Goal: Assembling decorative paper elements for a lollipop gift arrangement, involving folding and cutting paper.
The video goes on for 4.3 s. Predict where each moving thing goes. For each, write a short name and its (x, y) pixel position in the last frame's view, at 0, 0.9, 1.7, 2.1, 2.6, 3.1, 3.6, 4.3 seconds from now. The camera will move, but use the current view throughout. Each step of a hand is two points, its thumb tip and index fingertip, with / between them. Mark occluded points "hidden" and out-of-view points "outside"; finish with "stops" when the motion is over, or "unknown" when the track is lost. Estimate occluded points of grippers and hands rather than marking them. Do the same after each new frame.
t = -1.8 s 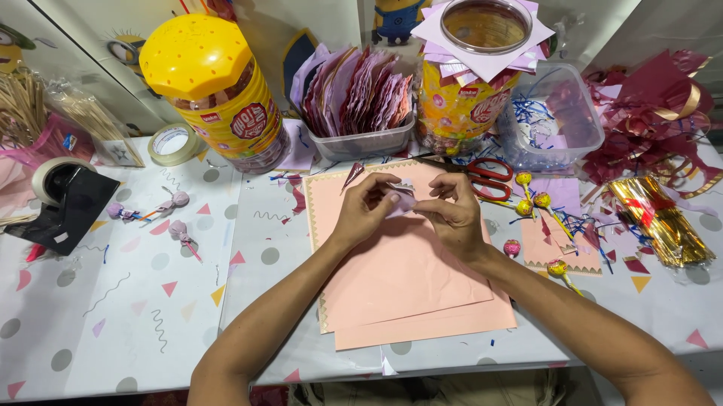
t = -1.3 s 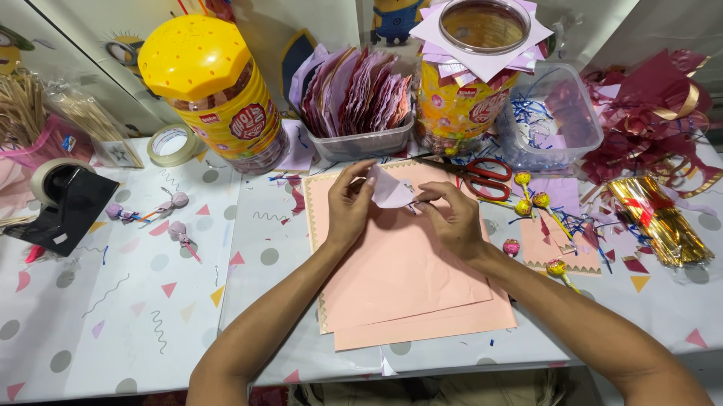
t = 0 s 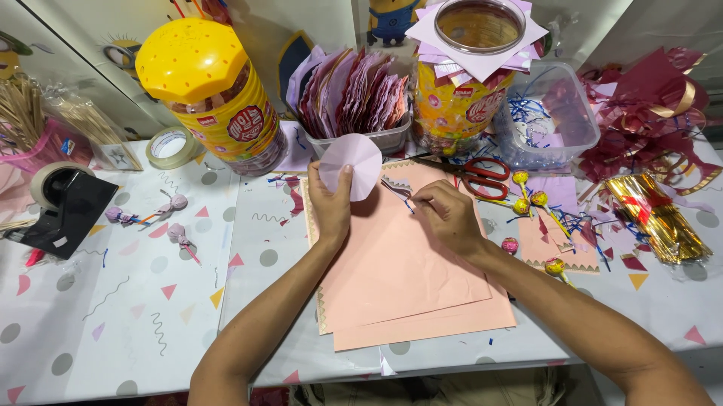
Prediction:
lilac paper circle: (350, 167) (346, 171) (371, 175) (380, 183) (382, 169) (381, 155) (384, 172) (384, 167)
folded stack of lilac paper: (396, 187) (398, 167) (403, 155) stops
yellow lollipop: (520, 178) (520, 178) (520, 178) (515, 169) (404, 194) (381, 167) (383, 169) (378, 172)
left hand: (350, 168)/(335, 164) (333, 169)/(324, 160) (360, 174)/(358, 157) (365, 178)/(368, 164) (363, 172)/(358, 166) (371, 171)/(370, 173) (373, 175)/(371, 162) (367, 173)/(376, 154)
right hand: (416, 201)/(413, 203) (404, 179)/(407, 174) (528, 177)/(523, 169) (516, 175)/(525, 169) (411, 200)/(407, 187) (386, 180)/(384, 170) stops

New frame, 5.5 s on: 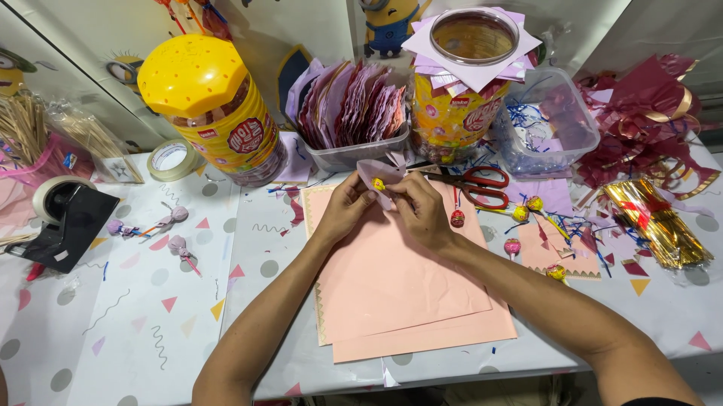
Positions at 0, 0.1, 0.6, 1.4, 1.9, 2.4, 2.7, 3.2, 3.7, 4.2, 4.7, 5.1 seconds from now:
lilac paper circle: (381, 180) (380, 183) (378, 186) (375, 185) (375, 185) (376, 184) (375, 183) (376, 182) (375, 183) (379, 181) (399, 170) (387, 186)
left hand: (376, 190)/(380, 167) (377, 191)/(378, 175) (383, 191)/(381, 172) (381, 190)/(369, 163) (380, 188)/(372, 164) (381, 189)/(373, 164) (381, 188)/(372, 165) (380, 188)/(370, 163) (381, 189)/(373, 167) (383, 194)/(375, 164) (374, 190)/(371, 197) (374, 188)/(380, 178)
right hand: (394, 192)/(388, 190) (395, 193)/(388, 191) (392, 194)/(389, 189) (393, 189)/(396, 181) (392, 190)/(397, 180) (391, 191)/(398, 179) (391, 192)/(397, 181) (392, 192)/(398, 181) (388, 193)/(396, 180) (385, 193)/(384, 189) (402, 182)/(402, 179) (391, 193)/(391, 192)

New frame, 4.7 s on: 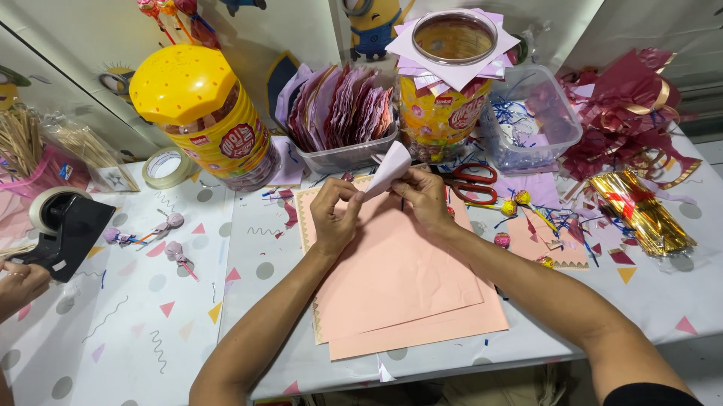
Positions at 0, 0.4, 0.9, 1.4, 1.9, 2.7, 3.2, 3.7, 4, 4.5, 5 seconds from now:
lilac paper circle: (387, 170) (376, 185) (387, 170) (386, 170) (380, 177) (369, 194) (371, 199) (369, 214) (370, 215) (377, 185) (384, 175)
left hand: (362, 190)/(360, 197) (362, 188)/(367, 178) (368, 199)/(366, 181) (362, 195)/(366, 180) (360, 192)/(363, 194) (358, 196)/(363, 185) (356, 204)/(372, 182) (371, 201)/(366, 185) (381, 196)/(387, 174) (362, 194)/(365, 179) (363, 201)/(369, 185)
right hand: (391, 182)/(391, 179) (380, 193)/(381, 191) (390, 184)/(392, 187) (391, 183)/(391, 186) (383, 189)/(386, 193) (375, 202)/(378, 203) (375, 206)/(378, 207) (378, 215)/(378, 215) (379, 218)/(383, 218) (381, 195)/(386, 198) (386, 190)/(388, 192)

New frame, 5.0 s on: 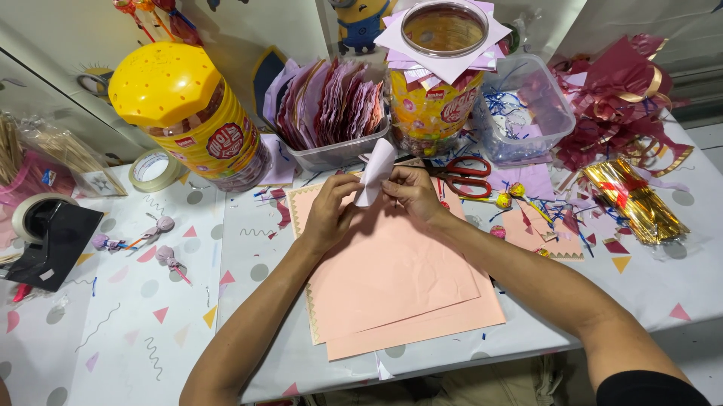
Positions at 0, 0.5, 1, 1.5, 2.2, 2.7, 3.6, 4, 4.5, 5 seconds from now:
lilac paper circle: (376, 173) (373, 176) (372, 177) (367, 186) (369, 195) (371, 179) (356, 185) (369, 190) (373, 188) (382, 185)
left hand: (355, 200)/(361, 184) (351, 187)/(360, 188) (362, 193)/(364, 192) (355, 189)/(357, 173) (369, 206)/(372, 193) (360, 190)/(367, 179) (372, 166)/(364, 185) (375, 183)/(364, 185) (379, 196)/(378, 163) (380, 187)/(382, 183)
right hand: (379, 188)/(381, 190) (375, 189)/(381, 194) (376, 188)/(378, 190) (372, 194)/(375, 196) (372, 203)/(375, 203) (372, 198)/(373, 199) (376, 188)/(372, 166) (366, 196)/(366, 182) (381, 188)/(381, 179) (384, 182)/(383, 176)

